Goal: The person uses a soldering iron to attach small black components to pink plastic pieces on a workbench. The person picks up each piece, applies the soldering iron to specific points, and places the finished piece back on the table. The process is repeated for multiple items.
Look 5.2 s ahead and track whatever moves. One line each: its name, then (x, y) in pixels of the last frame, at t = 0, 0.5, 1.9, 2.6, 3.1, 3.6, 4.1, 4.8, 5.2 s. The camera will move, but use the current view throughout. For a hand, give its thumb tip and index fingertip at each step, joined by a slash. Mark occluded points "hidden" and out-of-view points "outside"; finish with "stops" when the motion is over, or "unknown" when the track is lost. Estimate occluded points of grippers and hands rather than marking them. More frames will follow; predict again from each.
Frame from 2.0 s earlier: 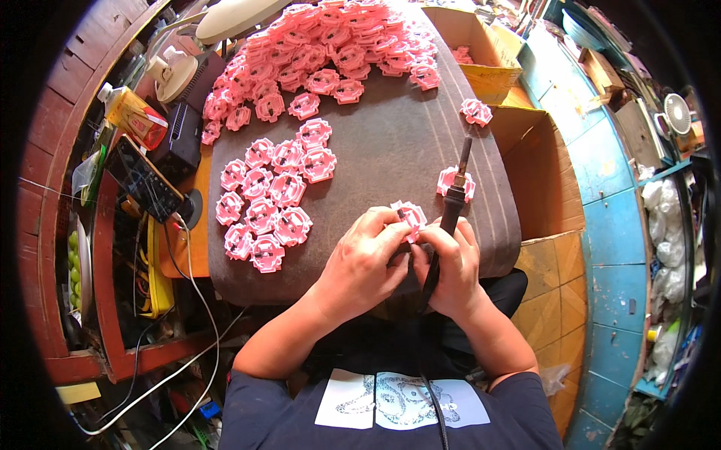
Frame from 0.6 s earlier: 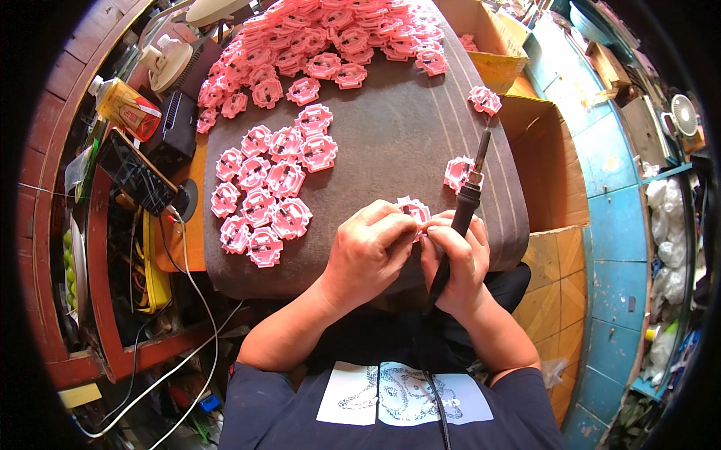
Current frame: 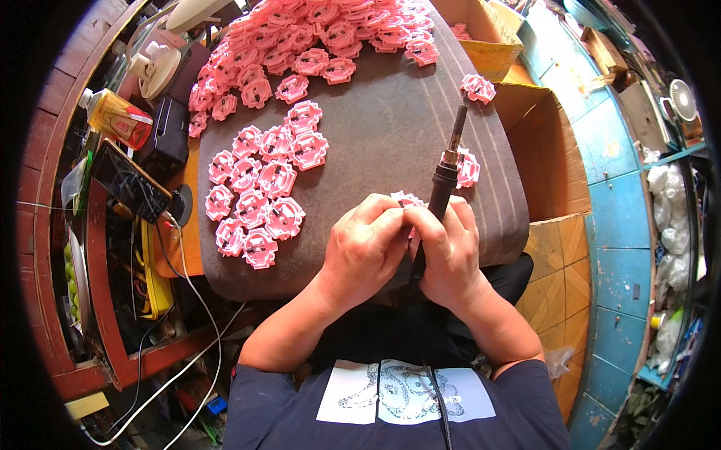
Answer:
black soldering iron: (444, 183) (484, 220) (456, 278) (456, 278) (455, 279) (462, 275) (464, 269) (483, 192) (511, 120)
right hand: (412, 232)/(407, 205) (445, 281)/(467, 238) (454, 305)/(466, 288) (457, 303)/(467, 288) (457, 302)/(464, 289) (463, 301)/(475, 286) (462, 299)/(477, 283) (439, 247)/(448, 224) (466, 181)/(482, 141)

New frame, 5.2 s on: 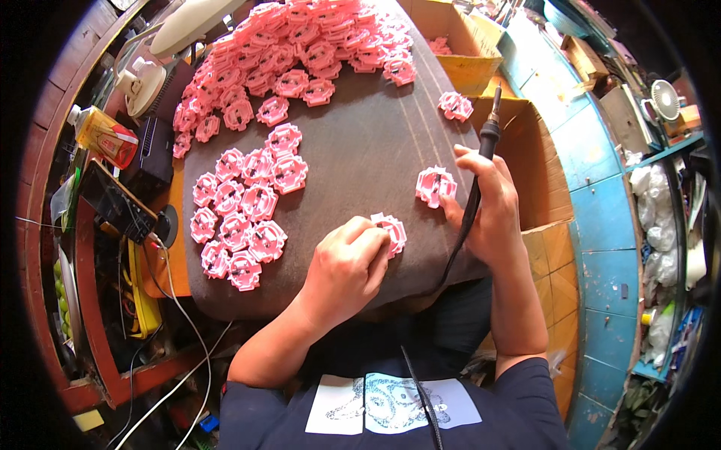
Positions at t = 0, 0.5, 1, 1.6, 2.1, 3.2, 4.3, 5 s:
black soldering iron: (489, 137) (456, 95) (478, 119) (461, 140) (433, 192) (443, 224) (442, 285) (435, 288)
pink plastic piece: (389, 234) (390, 236) (441, 202) hidden hidden hidden hidden hidden
pink plastic piece: (436, 187) (436, 187) (462, 173) hidden hidden hidden hidden hidden
pink plastic piece: (455, 106) (451, 133) (466, 159) hidden hidden hidden hidden hidden
pink plastic piece: (290, 173) (290, 173) (290, 173) (327, 178) (383, 221) (389, 221) stops
left hand: (385, 246)/(387, 241) (386, 247)/(387, 242) (434, 218)/(440, 203) (333, 196)/(329, 189) (384, 245)/(381, 233) (397, 242)/(397, 232) (386, 240)/(391, 231) (388, 241)/(392, 232)
right hand: (445, 199)/(460, 160) (431, 173)/(437, 116) (455, 167)/(463, 128) (455, 189)/(448, 168) (406, 249)/(401, 223) (404, 265)/(402, 251) (433, 320)/(445, 299) (430, 317)/(438, 300)

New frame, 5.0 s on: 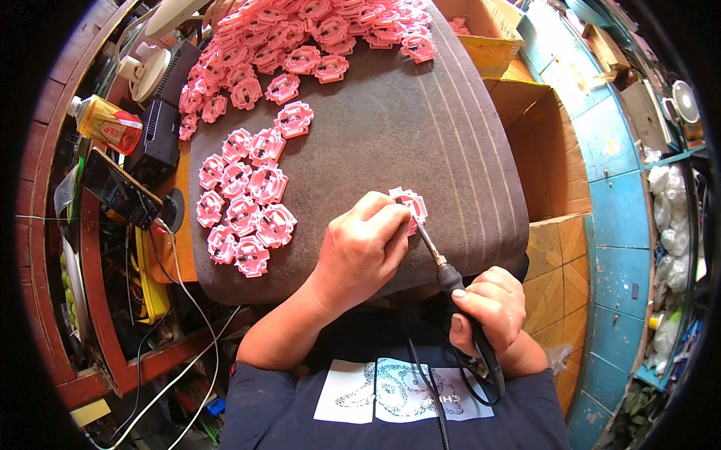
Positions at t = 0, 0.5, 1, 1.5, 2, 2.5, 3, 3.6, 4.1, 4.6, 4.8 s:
black soldering iron: (451, 280) (450, 279) (481, 208) (436, 171) (438, 170) (432, 170) (491, 148) (473, 199) (466, 196) (460, 188) (465, 188)
pink plastic piece: (408, 209) (407, 209) (408, 209) (408, 209) (408, 210) (409, 209) (457, 178) hidden hidden hidden hidden
pink plastic piece: (294, 119) (294, 119) (294, 119) (294, 119) (294, 119) (294, 119) (297, 118) (412, 205) (416, 213) stops
left hand: (402, 227)/(407, 218) (403, 226)/(408, 218) (403, 226)/(406, 217) (404, 228)/(408, 217) (406, 228)/(409, 216) (403, 226)/(408, 216) (301, 153)/(299, 120) (407, 230)/(410, 219) (407, 240)/(416, 220) (413, 242)/(419, 229) (416, 237)/(421, 225)
right hand: (444, 310)/(453, 293) (443, 310)/(455, 292) (448, 254)/(453, 229) (411, 236)/(412, 194) (411, 238)/(413, 194) (409, 234)/(409, 192) (461, 194)/(476, 154) (433, 241)/(444, 221) (435, 237)/(441, 224) (429, 238)/(437, 216) (433, 235)/(442, 215)

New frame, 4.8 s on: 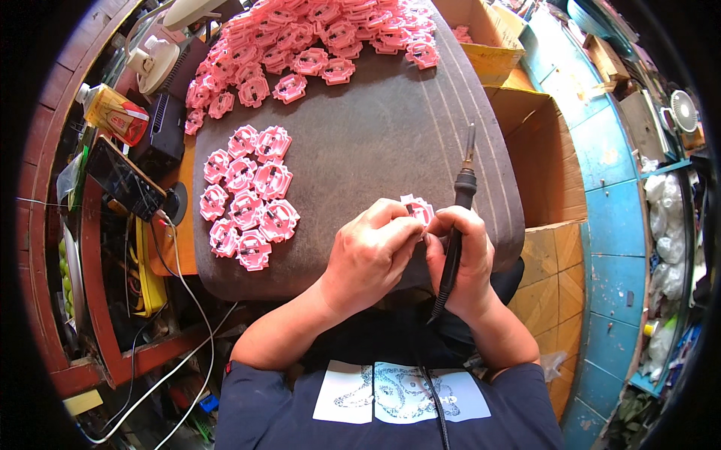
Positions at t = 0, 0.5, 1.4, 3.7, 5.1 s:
black soldering iron: (464, 189) (462, 215) (469, 285) (458, 283) (449, 184)
right hand: (432, 234)/(441, 215) (422, 251)/(429, 238) (462, 315)/(469, 294) (454, 311)/(458, 292) (415, 244)/(422, 199)

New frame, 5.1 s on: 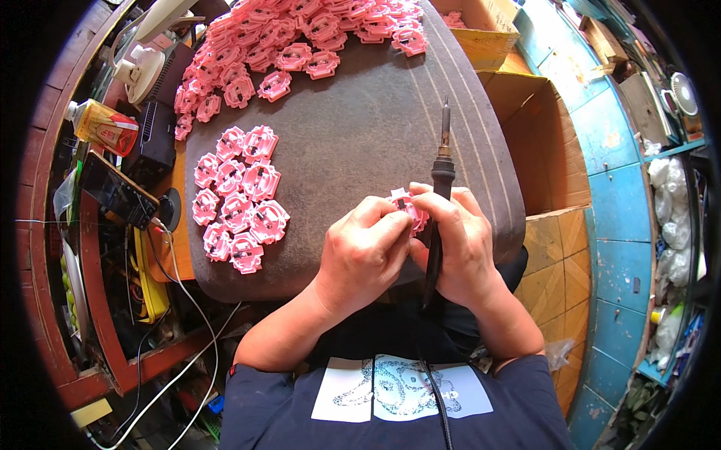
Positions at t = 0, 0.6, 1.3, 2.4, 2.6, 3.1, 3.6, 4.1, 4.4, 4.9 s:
black soldering iron: (443, 175) (446, 178) (449, 172) (438, 200) (444, 193) (442, 184) (443, 218) (440, 214) (435, 216) (461, 221)
pink plastic piece: (268, 222) (268, 222) (268, 222) (385, 214) (386, 214) stops
right hand: (410, 240)/(414, 193) (411, 239)/(416, 196) (410, 231)/(423, 191) (399, 240)/(399, 223) (406, 235)/(407, 220) (407, 235)/(412, 208) (400, 255)/(398, 242) (401, 251)/(399, 234) (400, 253)/(395, 235) (414, 258)/(425, 241)

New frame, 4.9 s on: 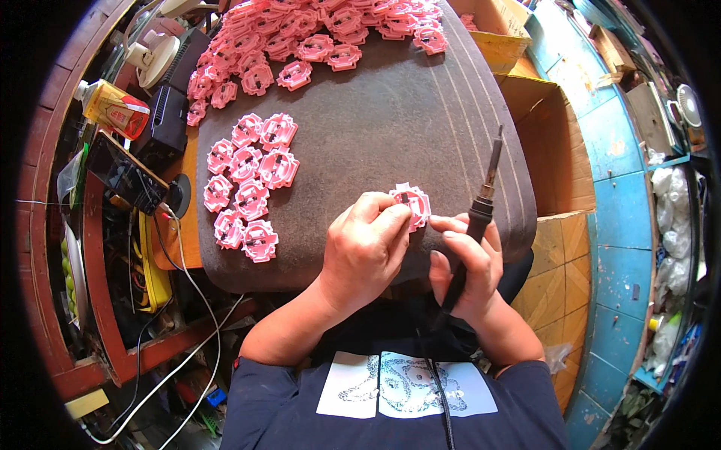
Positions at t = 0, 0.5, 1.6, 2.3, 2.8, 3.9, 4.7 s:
black soldering iron: (480, 216) (475, 248) (456, 273) (491, 222) (456, 177) (453, 170) (540, 145)
pink plastic piece: (410, 206) (410, 207) (410, 206) (411, 206) (409, 206) (413, 203) (479, 156)
left hand: (405, 224)/(409, 211) (398, 224)/(411, 210) (399, 224)/(411, 213) (401, 224)/(410, 212) (400, 224)/(412, 210) (405, 221)/(412, 209) (290, 263)/(277, 244)
right hand: (431, 251)/(446, 234) (454, 304)/(482, 255) (456, 295)/(462, 281) (461, 258)/(476, 235) (413, 237)/(423, 191) (412, 229)/(424, 188) (484, 177)/(510, 144)

